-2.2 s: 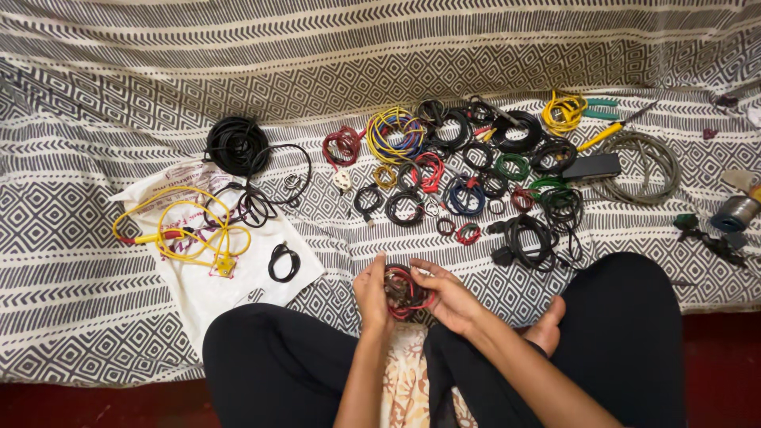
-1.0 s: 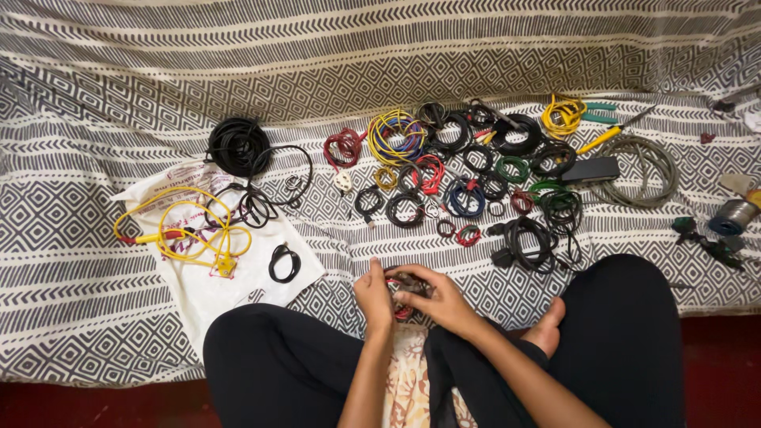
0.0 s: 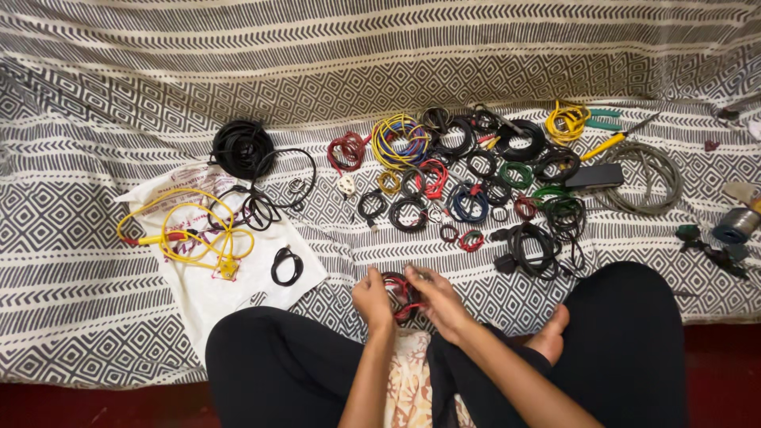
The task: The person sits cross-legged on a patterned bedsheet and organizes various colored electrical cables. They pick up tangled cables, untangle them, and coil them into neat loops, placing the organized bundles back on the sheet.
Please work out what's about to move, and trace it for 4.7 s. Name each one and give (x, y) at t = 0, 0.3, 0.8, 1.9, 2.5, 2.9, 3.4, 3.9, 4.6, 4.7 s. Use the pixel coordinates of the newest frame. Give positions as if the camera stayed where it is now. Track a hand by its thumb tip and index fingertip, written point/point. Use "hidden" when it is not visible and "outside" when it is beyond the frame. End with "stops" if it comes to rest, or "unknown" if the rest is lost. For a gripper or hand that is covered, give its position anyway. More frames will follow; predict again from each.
red and black coiled cable: (400, 297) (409, 292) (428, 252) (396, 226) (352, 162) (364, 165) stops
long black cable: (262, 202) (262, 202) (262, 202) (262, 202) (262, 202) (262, 194) (200, 199) (202, 253) (410, 260) (412, 261)
soldering iron with yellow cord: (188, 233) (188, 233) (188, 233) (188, 233) (188, 233) (188, 233) (188, 233) (183, 247) (208, 250) (208, 250)
left hand: (370, 266)/(383, 287) (381, 257)/(395, 280) (371, 263)/(383, 266) (391, 276)/(388, 273) (378, 267)/(376, 264) (290, 221)/(258, 213) (187, 222)/(200, 216) (219, 269)/(218, 267) (376, 259)/(389, 263) (377, 261)/(389, 259)
right hand: (414, 270)/(405, 275) (425, 265)/(414, 272) (436, 272)/(421, 246) (404, 225)/(415, 225) (358, 158)/(351, 144) (455, 241)/(451, 232) (478, 264)/(476, 254) (463, 276)/(457, 269) (490, 258)/(452, 251) (470, 275)/(448, 260)

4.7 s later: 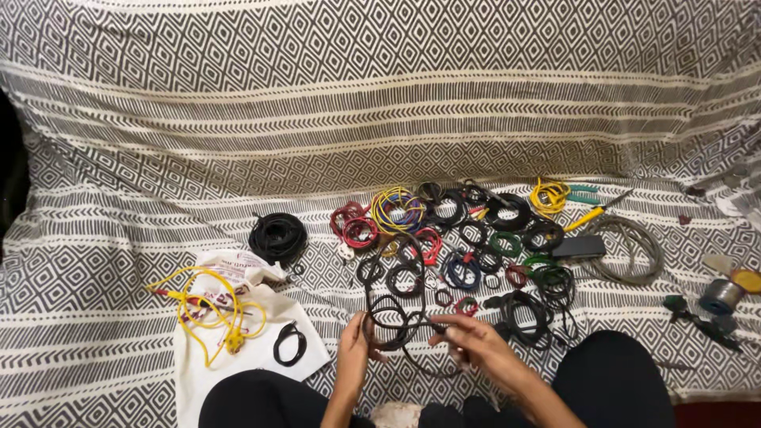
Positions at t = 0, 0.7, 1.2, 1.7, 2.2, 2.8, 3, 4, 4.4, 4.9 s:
long black cable: (400, 319) (390, 332) (381, 332) (390, 332) (394, 338) (389, 339) (380, 329) (433, 334) (430, 332) (424, 362)
left hand: (366, 319)/(378, 317) (363, 345)/(373, 349) (342, 341)/(360, 346) (360, 336)/(376, 337) (374, 327)/(388, 341) (364, 324)/(376, 331) (347, 323)/(361, 329) (418, 364)/(434, 338) (409, 330)/(422, 320) (418, 349)/(422, 348)
right hand: (449, 330)/(431, 317) (442, 328)/(431, 316) (441, 318)/(437, 304) (448, 306)/(442, 305) (449, 333)/(451, 336) (407, 415)/(405, 414) (449, 322)/(442, 321) (448, 319)/(444, 313) (446, 327)/(441, 322) (442, 340)/(435, 325)

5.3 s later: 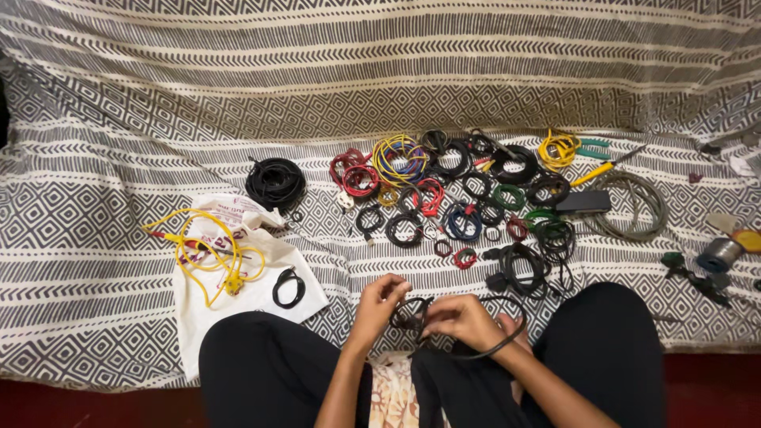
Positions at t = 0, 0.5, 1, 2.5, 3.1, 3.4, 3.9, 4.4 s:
long black cable: (416, 317) (426, 319) (481, 275) (398, 286) (366, 310) (412, 325) (363, 265) (330, 274)
left hand: (409, 286)/(408, 289) (430, 316)/(429, 300) (254, 274)/(243, 269) (385, 279)/(392, 268) (326, 284)/(338, 294) (377, 297)/(362, 308) (317, 273)/(294, 279) (284, 272)/(274, 265)
right hand: (432, 327)/(428, 316) (442, 304)/(438, 290) (535, 233)/(526, 243) (435, 311)/(413, 292) (469, 251)/(446, 250) (474, 249)/(444, 255) (564, 225)/(551, 236) (549, 232)/(537, 241)

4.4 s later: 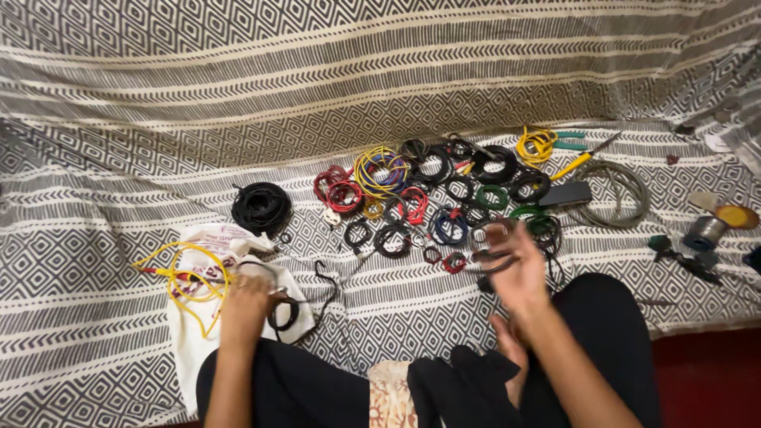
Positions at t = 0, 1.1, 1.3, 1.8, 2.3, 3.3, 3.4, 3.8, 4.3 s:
long black cable: (315, 291) (348, 316) (336, 309) (352, 300) (362, 301) (419, 287) (407, 282) (404, 270) (409, 282)
left hand: (272, 294)/(261, 288) (342, 296)/(346, 277) (304, 273)/(310, 259) (320, 274)/(325, 263) (350, 273)/(354, 260) (412, 304)/(428, 309) (396, 290)/(410, 288) (385, 288)/(397, 284) (391, 293)/(402, 283)
right hand: (523, 227)/(512, 237) (409, 313)/(402, 301) (406, 344)/(390, 336) (412, 295)/(397, 285) (439, 279)/(429, 280) (469, 248)/(451, 250) (459, 253)/(442, 259) (432, 298)/(423, 277) (406, 301)/(411, 290)

